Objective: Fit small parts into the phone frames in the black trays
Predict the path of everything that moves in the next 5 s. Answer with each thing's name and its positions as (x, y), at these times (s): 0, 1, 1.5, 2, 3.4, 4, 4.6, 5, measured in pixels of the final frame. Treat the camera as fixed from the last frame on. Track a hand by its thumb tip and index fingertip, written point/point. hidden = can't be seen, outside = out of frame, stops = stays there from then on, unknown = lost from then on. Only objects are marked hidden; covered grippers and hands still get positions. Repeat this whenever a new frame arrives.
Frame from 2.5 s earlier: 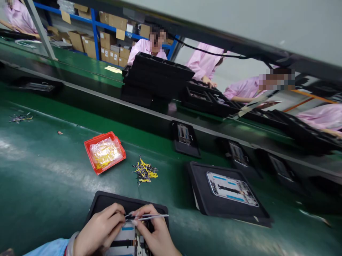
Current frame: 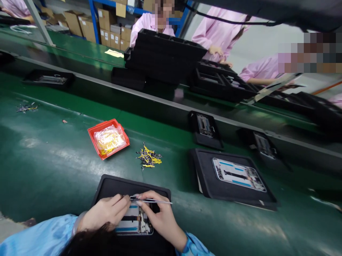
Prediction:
silver tweezers: (154, 201) (156, 204) (153, 212) (155, 205) (151, 202) (170, 193) (191, 216) (172, 219)
black tray with phone frame: (133, 213) (133, 213) (133, 213) (133, 213) (133, 213) (133, 213) (129, 221) (129, 220)
right hand: (138, 200)/(137, 201) (142, 202)/(141, 204) (141, 207)/(137, 204) (142, 201)/(139, 205) (141, 201)/(138, 200) (158, 192)/(163, 187) (189, 217)/(179, 213) (163, 216)/(168, 216)

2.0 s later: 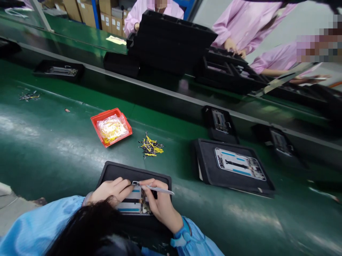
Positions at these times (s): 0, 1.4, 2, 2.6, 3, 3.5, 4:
silver tweezers: (157, 189) (153, 187) (171, 179) (191, 199) (172, 203) (176, 193) (182, 179)
black tray with phone frame: (136, 198) (136, 198) (136, 198) (132, 199) (132, 200) (132, 200) (128, 173)
left hand: (125, 187)/(133, 187) (124, 186)/(132, 187) (128, 186)/(134, 184) (123, 188)/(134, 185) (123, 190)/(136, 187) (122, 189)/(133, 190) (121, 156)/(133, 151)
right hand: (145, 186)/(142, 189) (143, 185)/(140, 185) (160, 178)/(164, 174) (189, 200)/(179, 197) (164, 200)/(168, 200) unknown

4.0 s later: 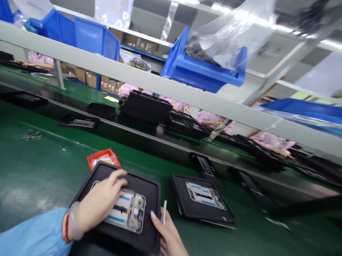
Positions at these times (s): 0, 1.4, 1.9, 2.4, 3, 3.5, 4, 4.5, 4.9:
silver tweezers: (164, 213) (140, 170) (152, 165) (162, 190) (148, 184) (116, 176) (119, 160) (117, 158) (115, 162)
black tray with phone frame: (119, 208) (153, 149) stops
black tray with phone frame: (80, 122) (90, 124) (72, 139) (117, 247) (85, 221) stops
left hand: (115, 189)/(124, 184) (96, 123)/(94, 127) (90, 162)/(85, 164) outside (133, 187)/(129, 190) (113, 175)/(118, 175) (102, 164)/(106, 165) (104, 164)/(107, 165) (105, 167)/(110, 164)
right hand: (153, 211)/(151, 208) (135, 175)/(135, 174) (143, 163)/(144, 168) (152, 188)/(151, 187) (136, 185)/(137, 180) (120, 174)/(113, 172) (122, 163)/(116, 162) (110, 159)/(108, 158) (111, 163)/(109, 164)

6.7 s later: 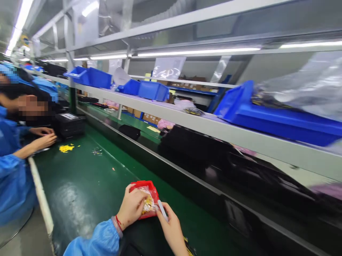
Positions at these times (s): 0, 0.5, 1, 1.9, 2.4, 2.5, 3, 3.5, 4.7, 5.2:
silver tweezers: (162, 210) outside outside outside outside outside outside outside outside outside
left hand: (141, 200)/(149, 199) (161, 246)/(164, 255) outside outside outside outside outside outside outside outside
right hand: (155, 208)/(154, 209) (167, 251)/outside outside outside outside outside outside outside outside outside

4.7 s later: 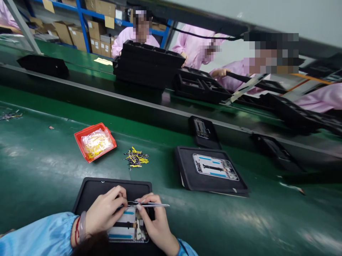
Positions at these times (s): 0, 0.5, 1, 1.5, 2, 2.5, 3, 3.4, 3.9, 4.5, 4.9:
left hand: (121, 203)/(125, 208) (121, 204)/(124, 209) (120, 203)/(122, 209) (119, 211)/(125, 210) (120, 215)/(124, 212) (119, 211)/(124, 210) (119, 213)/(124, 209) (120, 211)/(126, 207) (122, 206)/(127, 206) stops
right hand: (141, 205)/(141, 205) (138, 204)/(139, 205) (134, 206)/(132, 206) (135, 205)/(132, 204) (136, 203)/(136, 202) (137, 202)/(137, 201) (136, 204)/(135, 202) (136, 205)/(135, 204) (139, 208)/(139, 204) stops

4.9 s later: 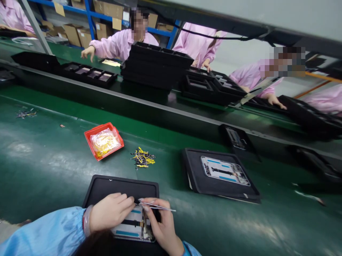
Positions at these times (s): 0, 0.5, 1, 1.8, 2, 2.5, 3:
silver tweezers: (158, 207) (157, 208) (154, 207) (165, 214) (159, 212) (155, 211) (152, 210)
right hand: (148, 208)/(149, 204) (147, 208)/(147, 205) (145, 206)/(141, 204) (153, 212)/(154, 210) (149, 210)/(149, 209) (147, 210)/(145, 208) (144, 209)/(141, 207)

